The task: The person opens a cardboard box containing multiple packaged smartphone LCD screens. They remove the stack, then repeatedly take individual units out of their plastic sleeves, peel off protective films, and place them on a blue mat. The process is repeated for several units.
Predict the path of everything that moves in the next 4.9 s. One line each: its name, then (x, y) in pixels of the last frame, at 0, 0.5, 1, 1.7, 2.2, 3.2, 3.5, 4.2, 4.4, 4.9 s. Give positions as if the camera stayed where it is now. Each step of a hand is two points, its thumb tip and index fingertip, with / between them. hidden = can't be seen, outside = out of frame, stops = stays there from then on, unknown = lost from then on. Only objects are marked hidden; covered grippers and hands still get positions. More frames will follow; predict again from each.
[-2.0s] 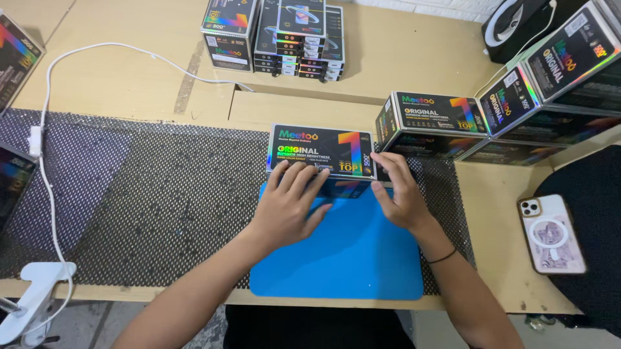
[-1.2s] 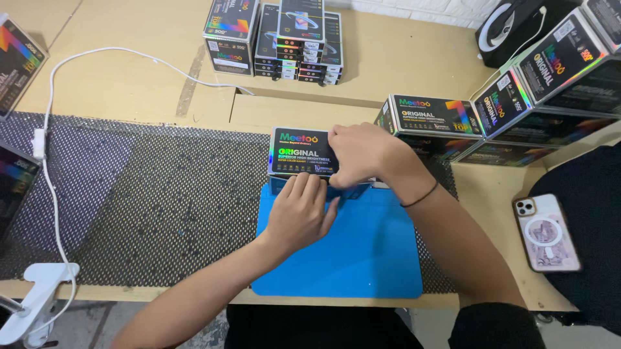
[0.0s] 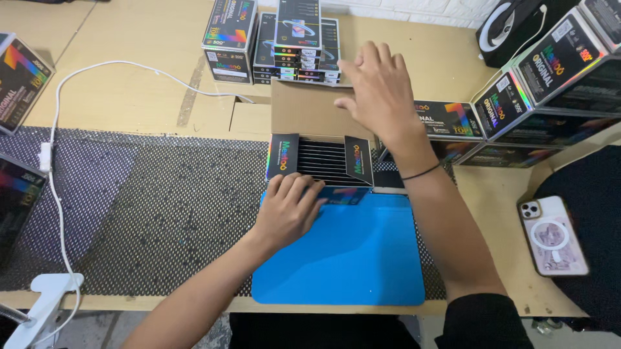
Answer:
black Meetoo cardboard box: (319, 165) (319, 165) (321, 164) (321, 165) (315, 164) (318, 183) (320, 204) (375, 162) (349, 169) (323, 149)
stack of black packaged screens: (321, 161) (321, 161) (321, 161) (321, 161) (306, 161) (311, 188) (313, 215) (337, 202) (344, 198) (359, 190)
left hand: (326, 200)/(321, 183) (270, 159)/(253, 148) (271, 163)/(265, 155) (265, 166)/(270, 159) (262, 167)/(264, 158) (204, 154)/(232, 153) (205, 155)/(233, 155) (341, 278)/(330, 185) (340, 276)/(310, 179) (306, 198)/(263, 164)
right hand: (334, 104)/(343, 65) (324, 146)/(333, 130) (383, 145)/(364, 111) (384, 157)/(370, 132) (309, 201)/(309, 128) (311, 213)/(312, 155) (323, 218)/(316, 181) (409, 180)/(384, 165) (384, 180)/(347, 167) (361, 174)/(335, 172)

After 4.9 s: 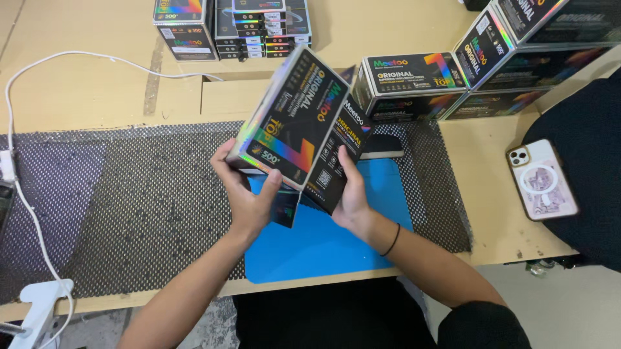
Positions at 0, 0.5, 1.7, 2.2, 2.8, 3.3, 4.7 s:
black Meetoo cardboard box: (294, 118) (240, 96) (277, 130) (221, 114) (202, 128) (201, 119) (200, 119)
stack of black packaged screens: (338, 157) (326, 141) (334, 127) (389, 98) (342, 124) (336, 128) (315, 159)
left hand: (282, 173)/(234, 143) (186, 138)/(220, 123) (247, 167)/(249, 124) (250, 157)/(234, 171) (256, 183)/(240, 136) (255, 156)/(247, 138) (311, 207)/(286, 136)
right hand: (340, 140)/(313, 142) (350, 130)/(329, 135) (368, 122)/(350, 117) (425, 108)/(397, 85) (360, 115)/(351, 117) (341, 120)/(335, 127) (320, 195)/(330, 144)

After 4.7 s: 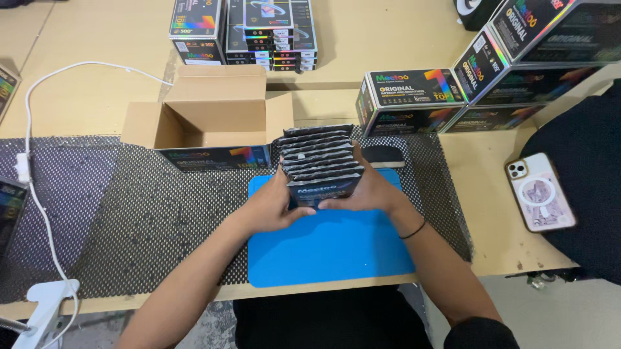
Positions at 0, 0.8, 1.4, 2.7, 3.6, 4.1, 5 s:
stack of black packaged screens: (320, 167) (331, 180) (332, 171) (319, 143) stops
black Meetoo plastic sleeve: hidden hidden hidden (327, 134) (339, 132) (306, 186) (300, 183)
left hand: (315, 214)/(292, 144) (330, 219)/(296, 146) (331, 210)/(297, 143) (317, 163)/(302, 151) (308, 179)/(308, 164) (316, 244)/(282, 148) (308, 197)/(305, 168)
right hand: (324, 202)/(334, 153) (327, 217)/(325, 185) (329, 201)/(323, 176) (319, 146)/(332, 158) (343, 138)/(349, 137) (314, 194)/(317, 182) (332, 182)/(329, 177)

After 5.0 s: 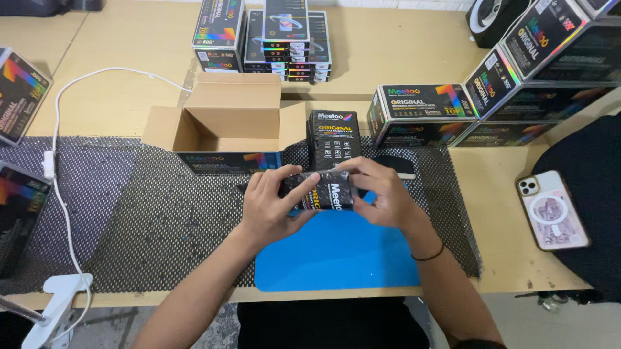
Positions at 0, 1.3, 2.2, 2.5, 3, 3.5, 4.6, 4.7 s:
black Meetoo plastic sleeve: (310, 191) (337, 239) (330, 239) stops
smartphone LCD screen: hidden (376, 175) (297, 152) (306, 147) (327, 133) stops
left hand: (317, 204)/(316, 176) (347, 249)/(342, 222) (298, 188)/(302, 180) (318, 207)/(308, 177) (321, 202)/(330, 202) (311, 196)/(329, 220) (326, 202)/(325, 193) (319, 199)/(326, 198)
right hand: (341, 191)/(339, 186) (420, 137)/(407, 142) (326, 200)/(318, 192) (334, 197)/(324, 188) (344, 186)/(335, 173) (343, 188)/(335, 173) (331, 193)/(324, 175) (339, 188)/(330, 171)

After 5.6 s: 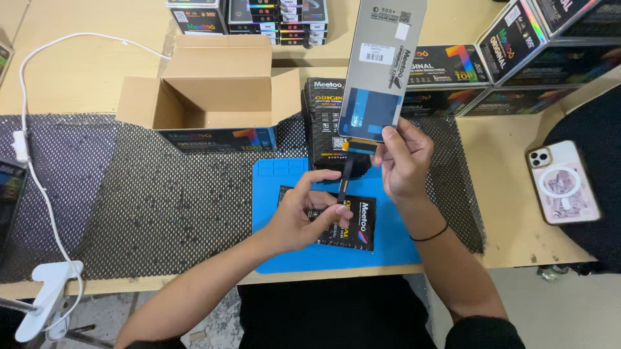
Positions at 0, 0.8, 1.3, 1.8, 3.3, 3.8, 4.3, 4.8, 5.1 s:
smartphone LCD screen: (382, 66) (368, 76) (369, 76) (321, 107) (322, 154) (320, 154) (342, 135) (352, 157) (351, 153)
clear printed protective film: hidden hidden hidden hidden hidden hidden (342, 135) (352, 157) (347, 154)
left hand: (344, 209)/(341, 175) (354, 245)/(354, 235) (349, 243)/(346, 234) (334, 200)/(332, 194) (311, 196)/(325, 192) (262, 178)/(273, 167) (310, 172)/(305, 146) (343, 203)/(344, 179) (342, 196)/(340, 173)
right hand: (386, 129)/(380, 111) (380, 130)/(375, 113) (378, 131)/(372, 116) (344, 156)/(335, 142) (338, 202)/(325, 183) (361, 142)/(378, 121) (406, 119)/(404, 108) (401, 122)/(402, 117) (369, 135)/(372, 135)

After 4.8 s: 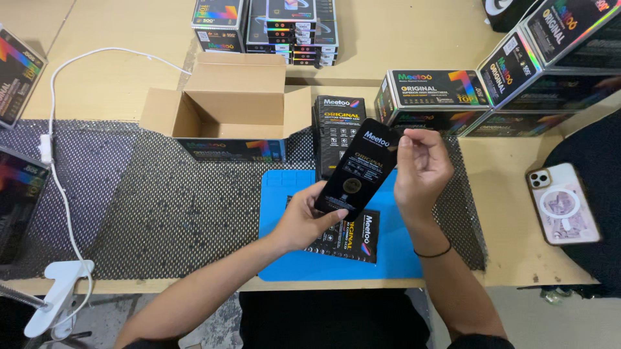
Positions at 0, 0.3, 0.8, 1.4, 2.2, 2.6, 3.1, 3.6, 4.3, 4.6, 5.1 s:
smartphone LCD screen: (358, 170) (357, 166) (301, 124) (310, 127) (315, 131) (317, 131) (318, 132) (319, 133) (316, 131) stops
clear printed protective film: (358, 170) (354, 166) (315, 178) (364, 189) (364, 189) (363, 189) (361, 189) (360, 189) stops
left hand: (348, 212)/(350, 190) (348, 206)/(346, 184) (314, 179)/(291, 147) (318, 188)/(288, 141) (318, 189)/(291, 144) (318, 189)/(295, 146) (319, 191)/(296, 148) (322, 192)/(299, 149) (321, 191)/(299, 149) stops
right hand: (406, 138)/(406, 134) (375, 149)/(378, 149) (341, 210)/(347, 208) (429, 185)/(434, 177) (430, 186)/(431, 178) (428, 187)/(430, 178) (427, 187)/(427, 181) stops

